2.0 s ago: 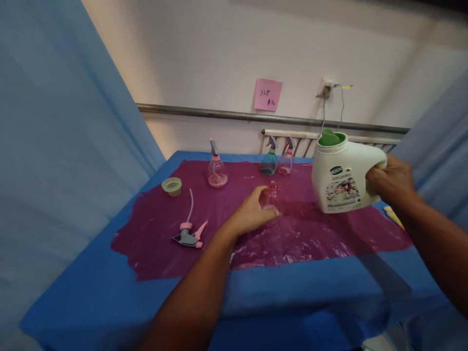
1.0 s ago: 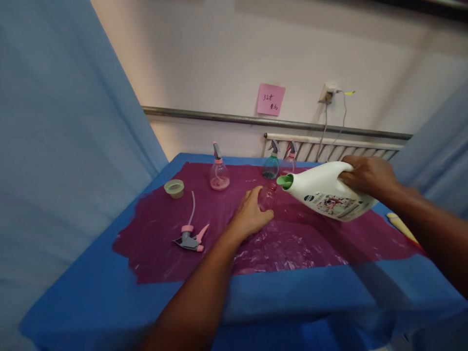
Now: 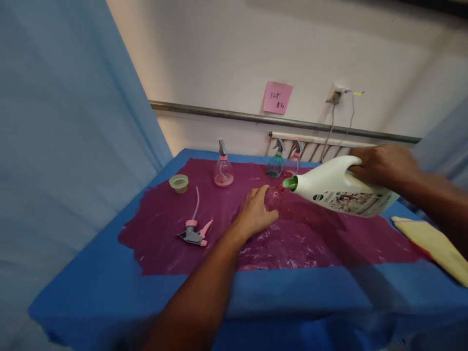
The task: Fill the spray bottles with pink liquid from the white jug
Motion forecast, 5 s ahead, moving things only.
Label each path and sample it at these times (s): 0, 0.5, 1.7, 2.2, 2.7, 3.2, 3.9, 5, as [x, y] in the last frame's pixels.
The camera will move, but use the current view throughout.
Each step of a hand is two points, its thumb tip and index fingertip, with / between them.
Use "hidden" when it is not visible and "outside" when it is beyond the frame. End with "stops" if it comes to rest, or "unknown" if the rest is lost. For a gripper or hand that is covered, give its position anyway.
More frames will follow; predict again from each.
white jug with green spout: [342, 187] [344, 185] [347, 182] stops
right hand: [348, 168]/[353, 166] [351, 165]/[356, 163] [351, 160]/[359, 160] stops

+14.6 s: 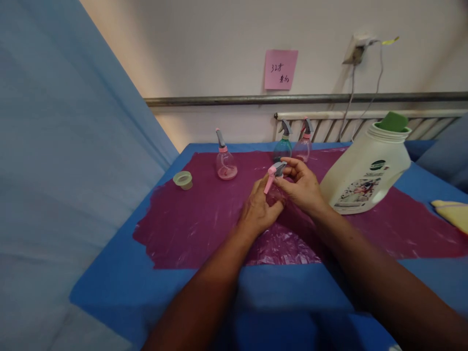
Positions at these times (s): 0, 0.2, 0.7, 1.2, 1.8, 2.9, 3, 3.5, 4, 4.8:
clear pink spray bottle: [274, 195] [275, 195] [275, 195] [275, 194] [275, 195] [275, 195] [275, 195] [276, 195] [279, 194] [252, 165]
pink and gray spray head: [276, 172] [276, 172] [275, 171] [276, 171] [277, 171] [275, 172] [276, 172] [276, 172] [275, 173] [251, 136]
left hand: [281, 200]/[275, 173] [280, 200]/[275, 173] [280, 199]/[275, 174] [281, 200]/[277, 177] [280, 200]/[277, 175] [282, 200]/[277, 176] [282, 200]/[277, 176] [283, 200]/[277, 176] [284, 203]/[279, 177] [270, 199]/[272, 198]
right hand: [272, 178]/[280, 161] [270, 179]/[279, 162] [278, 177]/[282, 158] [277, 180]/[283, 155] [278, 178]/[282, 157] [273, 182]/[284, 161] [274, 182]/[285, 160] [275, 181]/[284, 161] [280, 178]/[283, 167] [250, 144]/[256, 145]

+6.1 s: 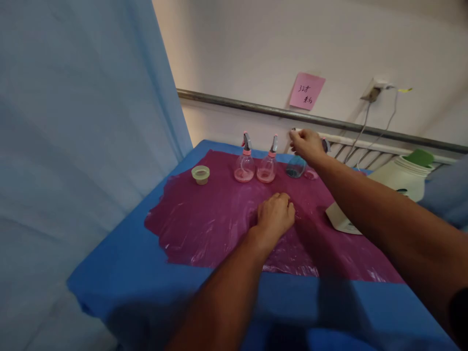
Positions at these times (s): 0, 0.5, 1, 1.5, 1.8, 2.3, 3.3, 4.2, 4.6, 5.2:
clear green spray bottle: [295, 167] [295, 166] [296, 188] [293, 203] [291, 202] [290, 205] [291, 207] [301, 205] stops
pale green and gray spray head: [302, 146] [303, 143] [309, 157] [310, 176] [311, 176] [304, 183] hidden [378, 181] [224, 232] [217, 230]
left hand: [289, 205]/[288, 204] [289, 205]/[288, 204] [298, 202]/[285, 177] [300, 209]/[295, 192] [307, 211]/[296, 190] [305, 210]/[303, 193] [304, 210]/[302, 193] [306, 217]/[301, 193] unknown
right hand: [288, 136]/[292, 141] [305, 148]/[305, 152] [312, 161]/[317, 165] [311, 185]/[316, 182] [306, 186]/[315, 178] [302, 192]/[316, 170] unknown

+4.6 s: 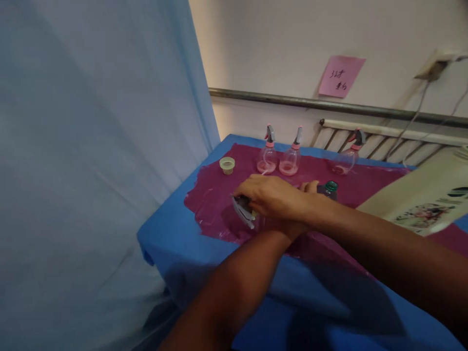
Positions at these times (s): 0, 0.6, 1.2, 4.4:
white jug with green spout: [424, 195] [424, 195] [424, 195] [436, 194]
right hand: [250, 202]/[240, 203] [240, 200]/[233, 206] [245, 199]/[239, 198] outside

